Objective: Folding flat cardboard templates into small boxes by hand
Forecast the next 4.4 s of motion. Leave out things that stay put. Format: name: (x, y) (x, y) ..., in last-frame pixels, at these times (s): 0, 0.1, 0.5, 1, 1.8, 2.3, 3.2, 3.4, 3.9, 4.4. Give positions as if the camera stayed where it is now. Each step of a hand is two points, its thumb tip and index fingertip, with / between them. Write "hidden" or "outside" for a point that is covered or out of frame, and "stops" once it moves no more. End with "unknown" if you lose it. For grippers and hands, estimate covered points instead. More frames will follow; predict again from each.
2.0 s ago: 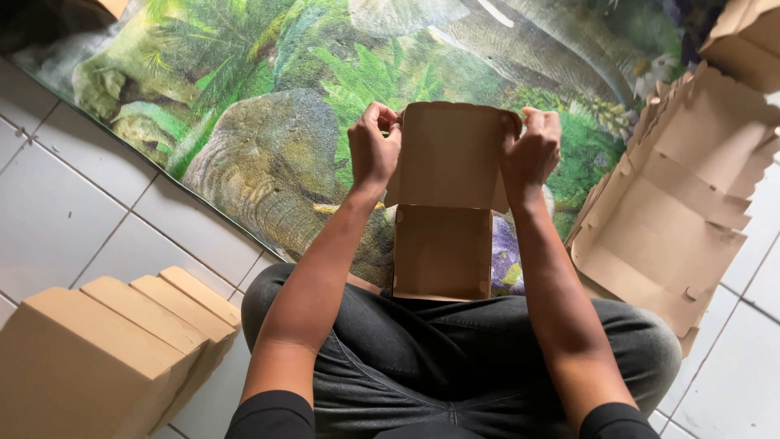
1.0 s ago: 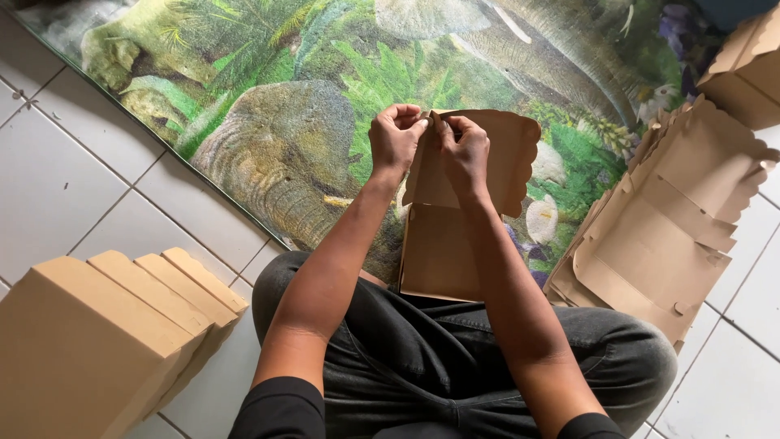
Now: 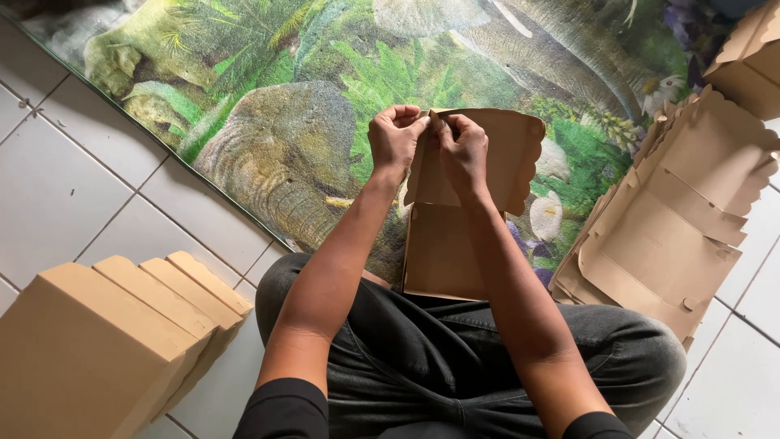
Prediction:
left hand: (429, 118)/(420, 110) (429, 115)/(418, 109) (431, 118)/(420, 112) (429, 117)/(416, 112) (431, 122)/(424, 109) (433, 123)/(424, 110) (428, 130)/(430, 113) (436, 131)/(435, 114) (430, 124)/(430, 115) (429, 124)/(431, 126)
right hand: (437, 118)/(430, 125) (437, 121)/(431, 126) (436, 122)/(432, 123) (424, 124)/(426, 119) (423, 127)/(429, 120) (433, 126)/(430, 119) (437, 122)/(434, 113) (438, 122)/(435, 113) (434, 124)/(428, 115) (548, 139)/(559, 125)

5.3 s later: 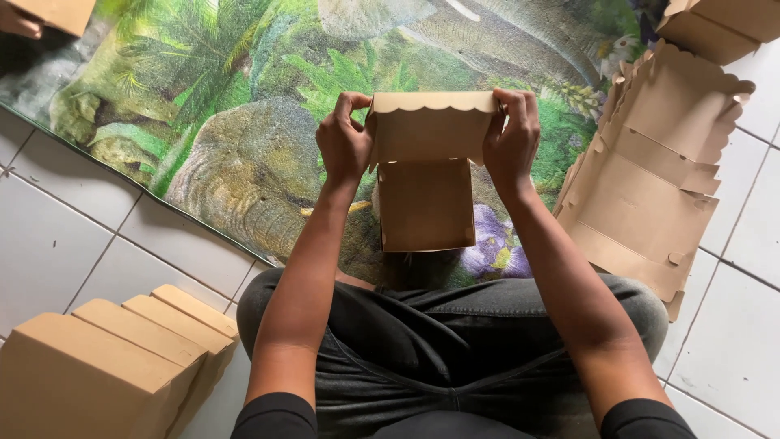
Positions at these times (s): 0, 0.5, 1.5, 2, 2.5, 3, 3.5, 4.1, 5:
small brown cardboard box with scalloped lid: (429, 168) (429, 206) (427, 198) (427, 192) (430, 192) (430, 191) (428, 187) (430, 185) (431, 199)
left hand: (377, 111)/(367, 104) (382, 234)/(379, 210) (394, 226)/(385, 230) (391, 217)/(384, 219) (390, 214)/(381, 221) (392, 213)/(383, 221) (392, 216)/(381, 222) (414, 182)/(392, 159) (408, 159)/(403, 156)
right hand: (502, 111)/(495, 92) (494, 228)/(492, 207) (475, 218)/(481, 221) (472, 213)/(474, 215) (472, 214)/(474, 217) (474, 215)/(477, 215) (469, 213)/(477, 214) (456, 192)/(477, 164) (453, 158)/(457, 157)

